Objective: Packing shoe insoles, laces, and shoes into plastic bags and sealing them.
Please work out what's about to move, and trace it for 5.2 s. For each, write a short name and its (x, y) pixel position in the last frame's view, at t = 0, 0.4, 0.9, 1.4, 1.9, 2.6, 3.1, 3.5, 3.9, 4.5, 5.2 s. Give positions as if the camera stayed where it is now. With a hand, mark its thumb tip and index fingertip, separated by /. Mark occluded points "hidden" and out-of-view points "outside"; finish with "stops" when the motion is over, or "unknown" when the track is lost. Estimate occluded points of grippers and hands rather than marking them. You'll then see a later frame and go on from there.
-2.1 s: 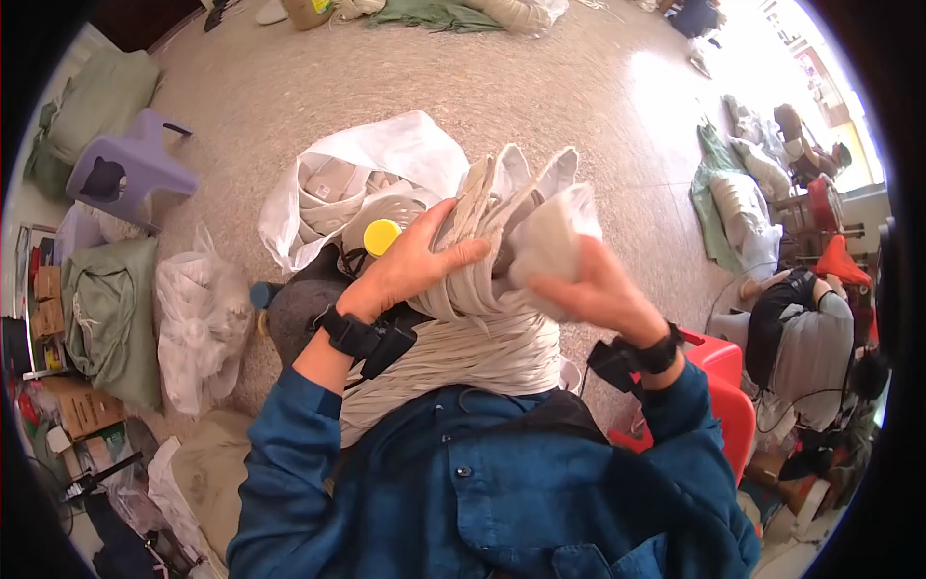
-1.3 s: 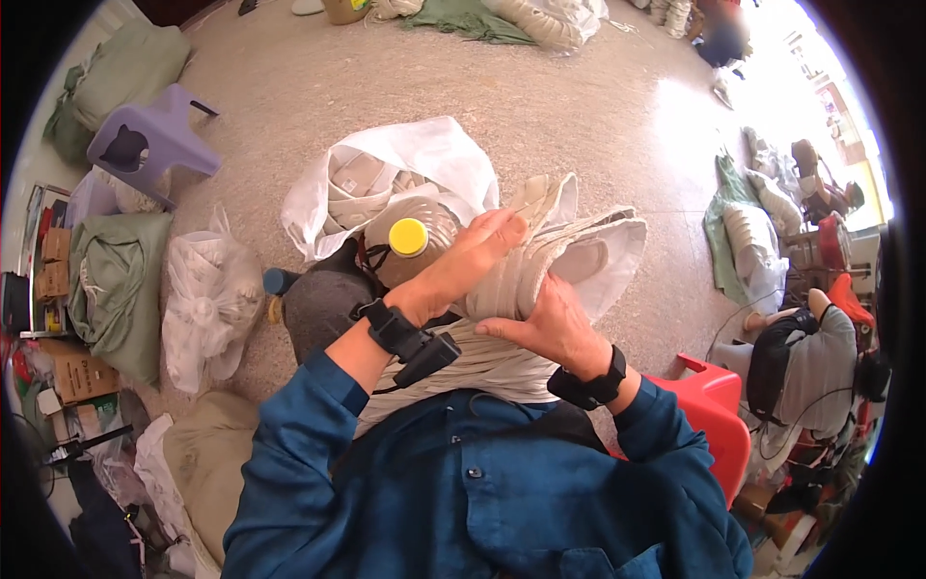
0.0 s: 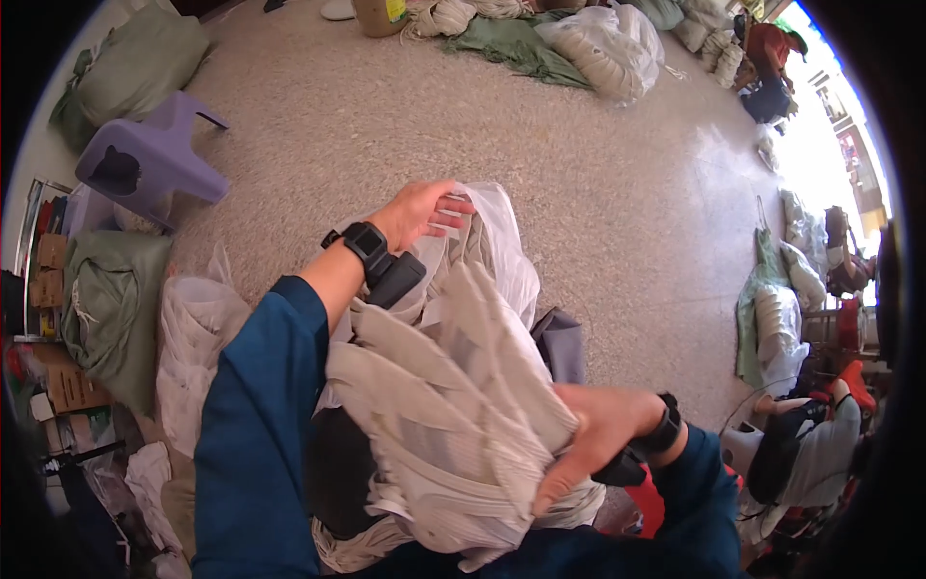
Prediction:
large stack of beige shoe uppers: (456, 420) (442, 340) (429, 324) (458, 251) (428, 264) (436, 258) (421, 272) (424, 248) (409, 258) (428, 267) (412, 296)
small stack of beige shoe uppers: (575, 488) (575, 488) (575, 488) (575, 488) (575, 488) (575, 488) (575, 488) (561, 480) (553, 480) (646, 343) (473, 238)
white plastic bag: (470, 246) (453, 225) (451, 225) (430, 251) stops
left hand: (453, 179)/(468, 197) (435, 199)/(433, 205) (430, 190)/(446, 188) (373, 297)/(374, 264) (373, 334)/(380, 311) (412, 307)/(433, 252) (395, 286)/(408, 264) (384, 272)/(395, 248) (382, 277)/(393, 254) (404, 306)/(399, 282) (412, 256)/(406, 240)
right hand: (537, 503)/(485, 455) (542, 380)/(471, 327) (494, 357)/(447, 297) (444, 288)/(456, 261) (406, 279)/(422, 259) (396, 293)/(397, 271) (625, 389)/(623, 384) (556, 509)/(566, 498) (550, 511)/(549, 512) (660, 358)/(642, 334) (426, 253)/(446, 258)

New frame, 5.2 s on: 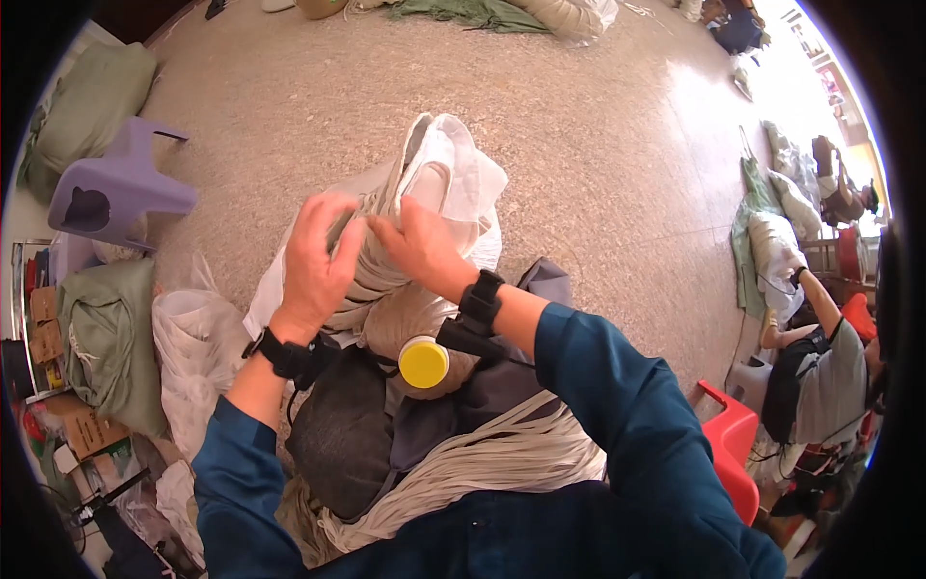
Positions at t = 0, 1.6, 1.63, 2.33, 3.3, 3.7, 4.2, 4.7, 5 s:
large stack of beige shoe uppers: (365, 268) (375, 231) (373, 231) (374, 266) (346, 266) (433, 251) (444, 247) (443, 244) (456, 245)
small stack of beige shoe uppers: (417, 195) (466, 209) (464, 207) (433, 240) (508, 299) (550, 263) (556, 286) (520, 280) (528, 269)
white plastic bag: (398, 224) (415, 209) (416, 210) (401, 230) (385, 221) (420, 234) (434, 229) (454, 239) (457, 238)
left hand: (356, 226)/(348, 212) (407, 242)/(454, 216) (406, 239)/(452, 213) (358, 265)/(358, 231) (59, 212)/(75, 171) (247, 233)/(256, 223) (272, 231)/(276, 233) (307, 239)/(315, 224) (337, 256)/(338, 226)
right hand: (375, 221)/(400, 222) (544, 149)/(529, 146) (540, 156)/(525, 156) (530, 294)/(502, 254) (770, 143)/(719, 76) (609, 239)/(588, 220) (605, 256)/(587, 239) (560, 258)/(550, 258) (556, 265)/(553, 260)

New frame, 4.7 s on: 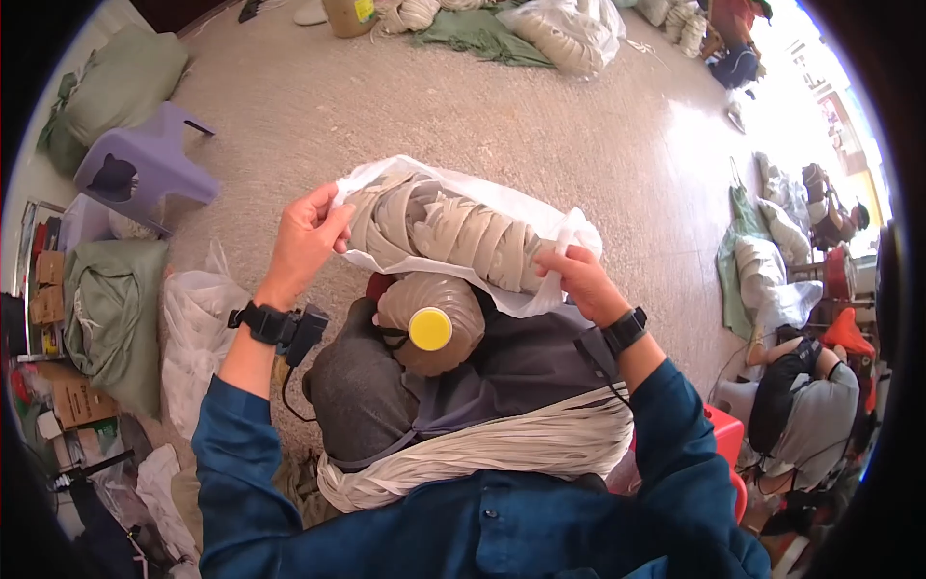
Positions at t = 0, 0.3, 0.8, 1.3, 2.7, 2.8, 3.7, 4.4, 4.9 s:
large stack of beige shoe uppers: (456, 232) (466, 237) (468, 238) (463, 244) (441, 245) (444, 246) (467, 235) (604, 359) outside
small stack of beige shoe uppers: (518, 255) (524, 252) (523, 243) (507, 236) (489, 252) (491, 252) (512, 251) (744, 360) outside
white plastic bag: (463, 236) (466, 233) (456, 223) (457, 223) (448, 223) (450, 225) (467, 221) (601, 380) outside
left hand: (352, 208)/(358, 199) (372, 227)/(374, 206) (444, 239)/(424, 228) (448, 220)/(437, 226) (351, 221)/(354, 217) (358, 239)/(344, 210) (395, 221)/(368, 202) unknown
right hand: (551, 250)/(543, 252) (549, 260)/(546, 260) (530, 241)/(525, 237) (509, 225)/(505, 225) (498, 242)/(505, 222) (502, 243)/(508, 222) (527, 244)/(538, 236) unknown

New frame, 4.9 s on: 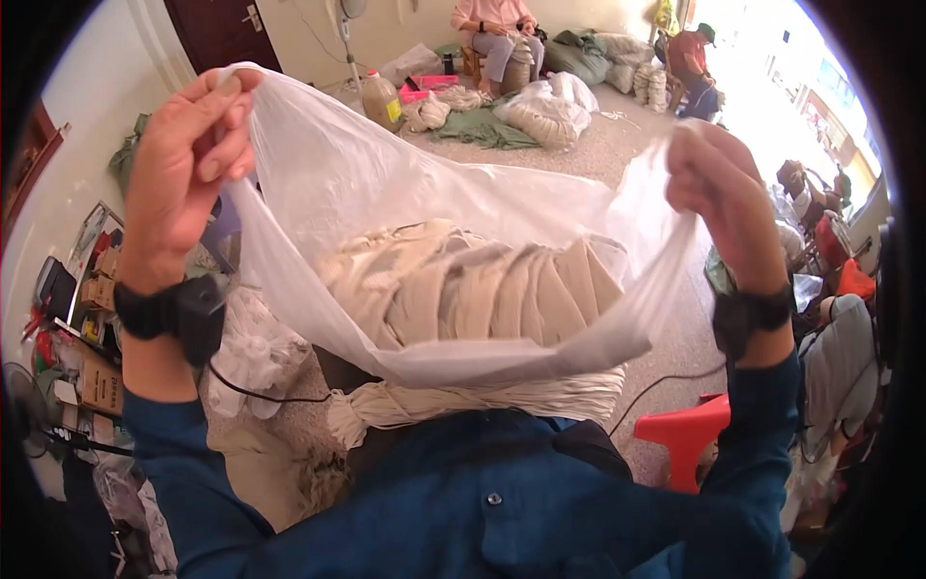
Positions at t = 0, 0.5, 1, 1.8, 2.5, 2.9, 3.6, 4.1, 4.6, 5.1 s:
large stack of beige shoe uppers: (470, 294) (517, 298) (473, 291) (461, 375) stops
small stack of beige shoe uppers: (567, 294) (633, 289) (566, 263) (518, 344) hidden hidden hidden hidden hidden hidden
white plastic bag: (456, 268) (511, 279) (480, 242) (476, 265) (459, 265) (488, 293) (470, 302) stops
left hand: (222, 79)/(256, 76) (110, 177)/(153, 168) (283, 164)/(307, 173) (495, 235)/(502, 247) (533, 365)/(513, 243) (506, 335)/(510, 309) (527, 325)/(516, 313) (511, 317)/(500, 304) (497, 366)/(487, 355) (472, 353)/(487, 341)
right hand: (688, 138)/(687, 167) (796, 163)/(783, 215) (703, 253)/(696, 236) (428, 293)/(429, 308) (514, 221)/(502, 240) (411, 383)/(402, 366) (529, 324)/(519, 302) (546, 306)/(546, 292) (552, 314)/(542, 303) (517, 311)/(486, 301)

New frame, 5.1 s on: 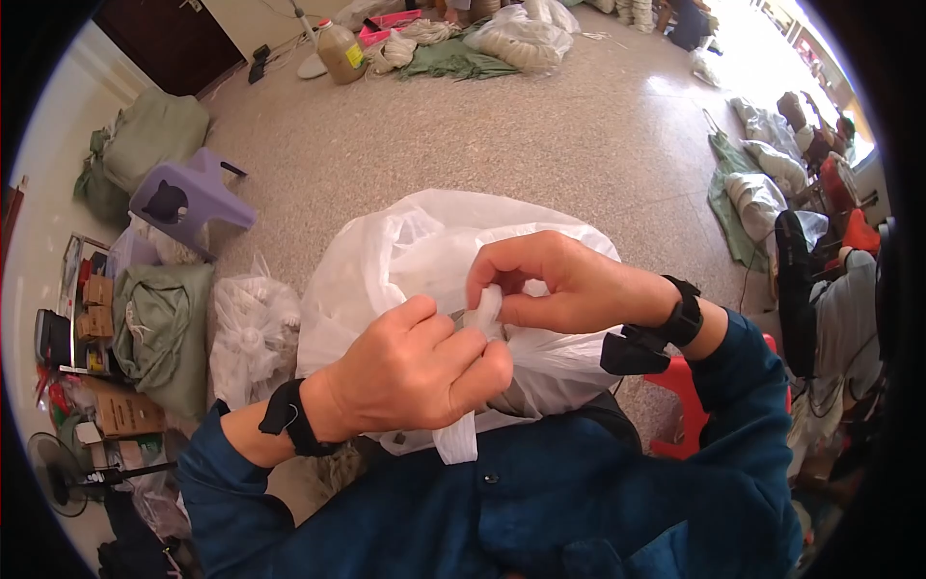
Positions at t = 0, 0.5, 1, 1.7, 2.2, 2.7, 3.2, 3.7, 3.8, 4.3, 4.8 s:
white plastic bag: (456, 297) (453, 305) (453, 310) (453, 315) (461, 312) (450, 299) (436, 281) (479, 293) (477, 300) (479, 265) (460, 259)
left hand: (461, 364)/(476, 353) (468, 373)/(465, 373) (450, 382)/(449, 350) (399, 398)/(417, 385) (401, 412)/(385, 405) (335, 268)/(365, 344) (303, 269)/(313, 341) (436, 287)/(416, 308) (462, 278)/(461, 290) (366, 288)/(395, 295) (373, 267)/(394, 276)
right hand: (510, 307)/(470, 299) (523, 320)/(499, 315) (527, 337)/(524, 332) (527, 334)/(546, 318) (544, 368)/(552, 352) (528, 375)/(554, 351) (520, 296)/(549, 307) (496, 376)/(534, 353) (509, 382)/(528, 356) (493, 329)/(488, 346) (519, 375)/(499, 393)

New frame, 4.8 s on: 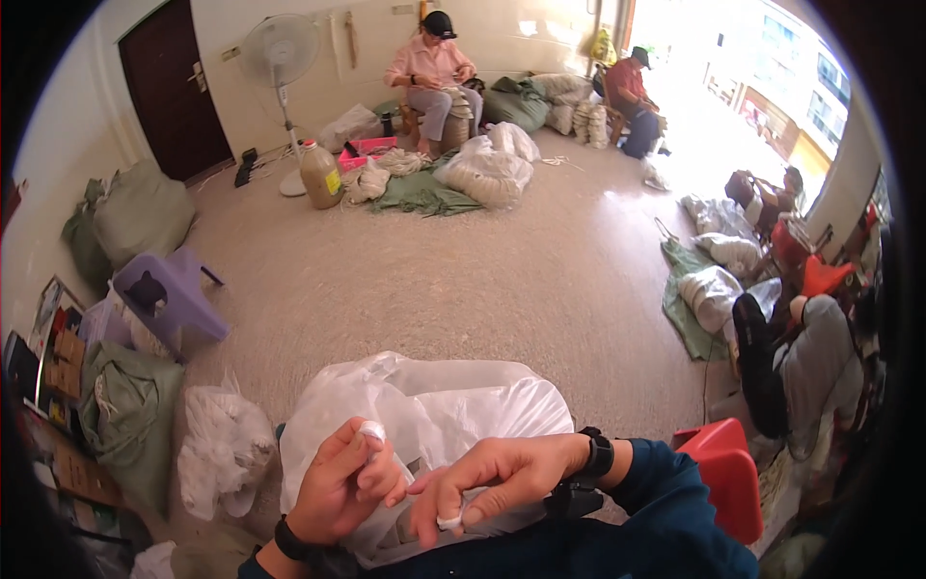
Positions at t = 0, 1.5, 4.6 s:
white plastic bag: (427, 434) (471, 435) (398, 467)
left hand: (356, 434)/(373, 442) (439, 502)/(434, 474) (418, 510)/(423, 497)
right hand: (474, 519)/(460, 531) (440, 493)/(449, 500) (448, 495)/(434, 492)

